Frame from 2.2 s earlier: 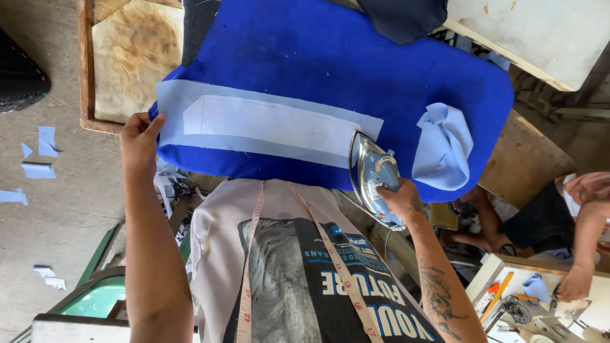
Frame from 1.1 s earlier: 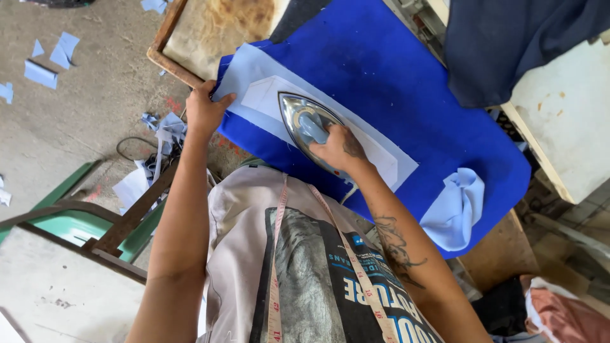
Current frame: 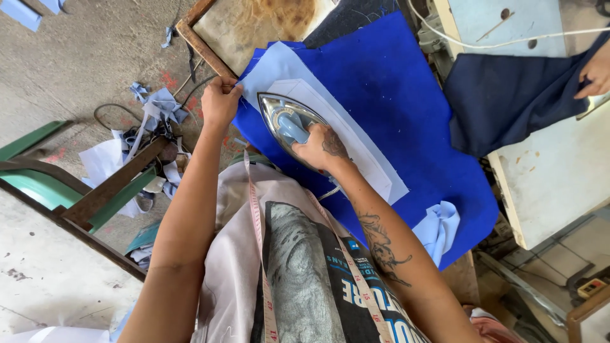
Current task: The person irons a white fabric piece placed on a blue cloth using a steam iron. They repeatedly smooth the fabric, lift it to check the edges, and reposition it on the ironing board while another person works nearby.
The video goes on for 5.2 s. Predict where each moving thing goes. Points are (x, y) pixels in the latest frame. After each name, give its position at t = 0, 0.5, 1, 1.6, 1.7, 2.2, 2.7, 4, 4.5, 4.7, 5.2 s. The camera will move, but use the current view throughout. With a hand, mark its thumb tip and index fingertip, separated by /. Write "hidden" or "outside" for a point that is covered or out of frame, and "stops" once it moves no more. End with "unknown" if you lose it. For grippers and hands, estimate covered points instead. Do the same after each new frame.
steam iron with blue handle: (296, 131) (283, 110) (282, 107) (296, 125) (291, 120) (293, 95) (314, 128) (291, 129) (285, 114) (285, 104) (315, 142)
left hand: (239, 87)/(236, 84) (237, 88)/(239, 88) (236, 85)/(238, 84) (239, 85)/(240, 92) (237, 85)/(239, 93) (251, 90)/(242, 91) (257, 89)/(248, 86) (241, 90)/(241, 93) (240, 90)/(241, 93) (241, 87)/(241, 89) (261, 98)/(240, 84)
right hand: (292, 144)/(303, 141) (281, 121)/(290, 123) (281, 119)/(289, 122) (294, 140)/(304, 144) (290, 133)/(298, 137) (292, 98)/(296, 106) (311, 136)/(315, 142) (288, 141)/(298, 140) (282, 129)/(292, 129) (284, 117)/(291, 118) (310, 153)/(318, 155)

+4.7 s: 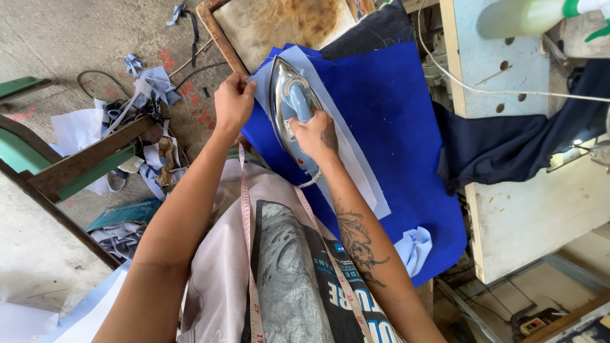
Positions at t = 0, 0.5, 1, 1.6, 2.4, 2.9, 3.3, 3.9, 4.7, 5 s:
steam iron with blue handle: (295, 110) (318, 152) (320, 163) (296, 127) (312, 121) (342, 156) (354, 189) (356, 228) (371, 250) (354, 222)
light blue fabric strip with white interfacing: (324, 137) (331, 140) (331, 143) (330, 142) (331, 145) (334, 147) (335, 149) (335, 153) (335, 156) (333, 151)
left hand: (252, 84)/(252, 86) (271, 99)/(253, 81) (263, 92)/(256, 93) (249, 86)/(250, 90) (252, 83)/(253, 90) (285, 96)/(267, 90) (309, 118)/(287, 109) (311, 143)/(298, 125) (293, 126)/(283, 131) (275, 106)/(271, 108)
right hand: (293, 123)/(298, 125) (313, 162)/(318, 165) (314, 172)/(321, 175) (291, 139)/(297, 135) (305, 130)/(307, 131) (337, 163)/(336, 168) (350, 194)/(348, 200) (354, 236)/(351, 238) (368, 254)/(370, 267) (350, 234)/(353, 236)

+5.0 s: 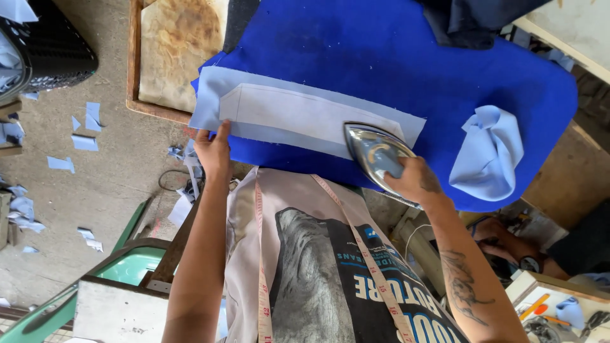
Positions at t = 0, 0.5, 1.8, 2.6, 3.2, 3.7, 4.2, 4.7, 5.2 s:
steam iron with blue handle: (382, 160) (281, 128) (230, 114) (251, 138) (232, 108) (290, 116) (350, 130) (388, 167) (404, 188)
light blue fabric strip with white interfacing: (309, 114) (308, 112) (297, 111) (298, 110) (296, 112) (288, 113) (297, 111) stops
left hand: (227, 122)/(227, 127) (209, 129)/(210, 133) (203, 129)/(206, 128) (213, 127)/(216, 129) (208, 130)/(213, 132) (220, 126)/(215, 127) (236, 128)/(235, 131) (238, 127)/(234, 131) (242, 126)/(240, 132)
right hand: (383, 174)/(392, 172) (276, 151)/(291, 141) (230, 124)/(244, 115) (253, 151)/(266, 141) (236, 121)/(246, 115) (293, 131)/(301, 133) (354, 141)/(354, 151) (394, 178)/(392, 183) (418, 191)/(417, 198)

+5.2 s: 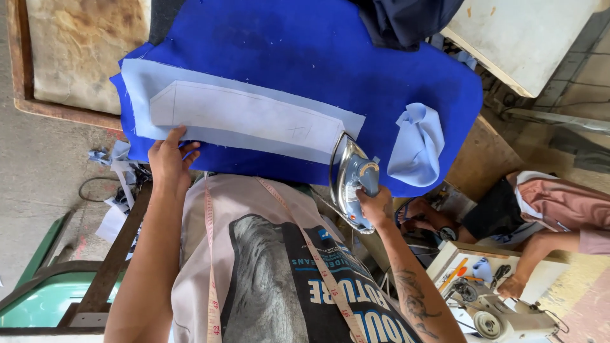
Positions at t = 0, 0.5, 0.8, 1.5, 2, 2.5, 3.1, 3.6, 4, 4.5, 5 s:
steam iron with blue handle: (355, 182) (361, 149) (345, 136) (281, 113) (232, 108) (198, 123) (192, 136) (206, 143) (188, 132) (287, 139) (350, 167)
light blue fabric strip with white interfacing: (244, 112) (251, 103) (247, 111) (223, 119) (232, 115) (242, 108) (239, 107) (233, 109) (234, 108) (242, 107) (250, 112)
left hand: (183, 128)/(181, 134) (191, 125)/(185, 123) (173, 118)/(172, 114) (141, 105)/(139, 107) (133, 115)/(132, 115) (140, 125)/(135, 122) (136, 130)/(138, 129) (134, 131)/(135, 129) (135, 131)/(137, 130) (133, 134)/(138, 137) (186, 119)/(179, 129)
right hand: (367, 184)/(367, 191) (365, 161)/(370, 162) (354, 150)/(360, 151) (287, 126)/(300, 117) (237, 124)/(248, 114) (203, 136)/(218, 124) (201, 151)/(214, 138) (211, 161)/(229, 150) (199, 151)/(214, 141) (291, 152)/(296, 158) (354, 179)/(352, 184)

